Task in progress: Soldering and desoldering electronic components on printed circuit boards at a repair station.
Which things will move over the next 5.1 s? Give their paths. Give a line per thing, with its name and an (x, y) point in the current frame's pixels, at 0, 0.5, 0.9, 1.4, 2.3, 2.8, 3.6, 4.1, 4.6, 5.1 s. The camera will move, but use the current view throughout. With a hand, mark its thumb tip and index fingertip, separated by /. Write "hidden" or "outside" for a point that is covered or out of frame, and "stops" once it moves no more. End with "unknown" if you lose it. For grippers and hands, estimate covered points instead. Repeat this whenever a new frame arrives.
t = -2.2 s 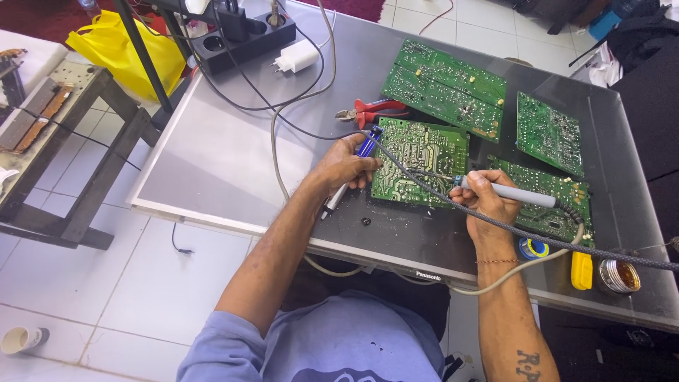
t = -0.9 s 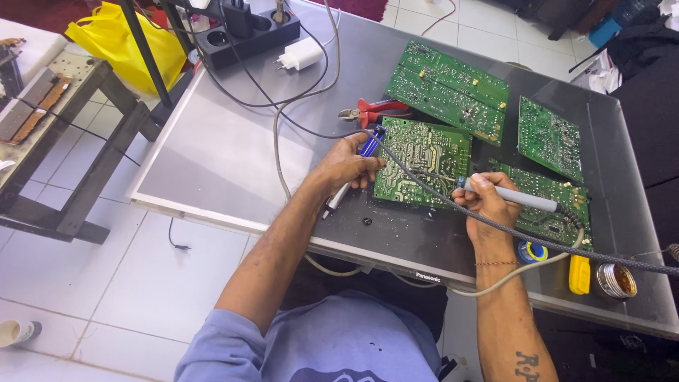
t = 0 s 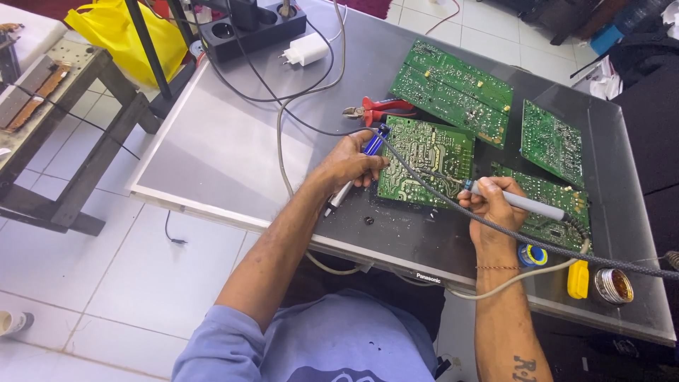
grey soldering iron: (509, 198) (507, 197) (506, 197) (509, 197) (505, 201) (505, 200) (500, 199) (498, 178) (498, 185) (500, 165)
left hand: (385, 163)/(383, 145) (385, 163)/(382, 147) (385, 164)/(382, 145) (386, 163)/(383, 145) (384, 165)/(383, 145) (385, 164)/(383, 141) (384, 164)/(383, 139) (384, 163)/(381, 133) stops
right hand: (482, 181)/(483, 182) (480, 179)/(480, 182) (479, 178)/(480, 181) (484, 179)/(484, 183) (477, 180)/(480, 183) (477, 180)/(482, 183) (466, 181)/(473, 183) (460, 162)/(463, 171) (461, 167)/(465, 174) (464, 156)/(470, 164)

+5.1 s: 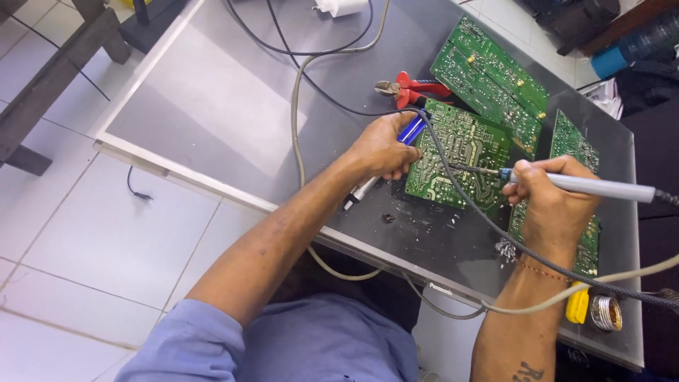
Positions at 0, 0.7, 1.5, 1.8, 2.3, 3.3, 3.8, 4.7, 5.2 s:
grey soldering iron: (562, 183) (557, 201) (553, 200) (554, 202) (556, 191) (553, 190) (553, 190) (569, 189) (605, 198)
blue and silver desoldering pump: (388, 158) (385, 155) (386, 154) (386, 154) (387, 154) (390, 149) (390, 149) (460, 117) (444, 127)
square green circuit board: (458, 157) (460, 154) (461, 153) (461, 152) (462, 152) (465, 150) (466, 150) (481, 158) (486, 154)
left hand: (421, 156)/(413, 113) (421, 151)/(412, 110) (421, 152)/(415, 110) (421, 151)/(414, 109) (422, 151)/(412, 107) (429, 144)/(417, 108) (431, 144)/(412, 104) (477, 106)/(475, 109) (448, 138)/(472, 108)
right hand: (519, 163)/(525, 174) (525, 178)/(526, 185) (520, 178)/(522, 188) (521, 178)/(521, 185) (523, 169)/(525, 185) (522, 168)/(524, 180) (523, 169)/(525, 179) (552, 175)/(553, 190) (623, 193)/(597, 200)

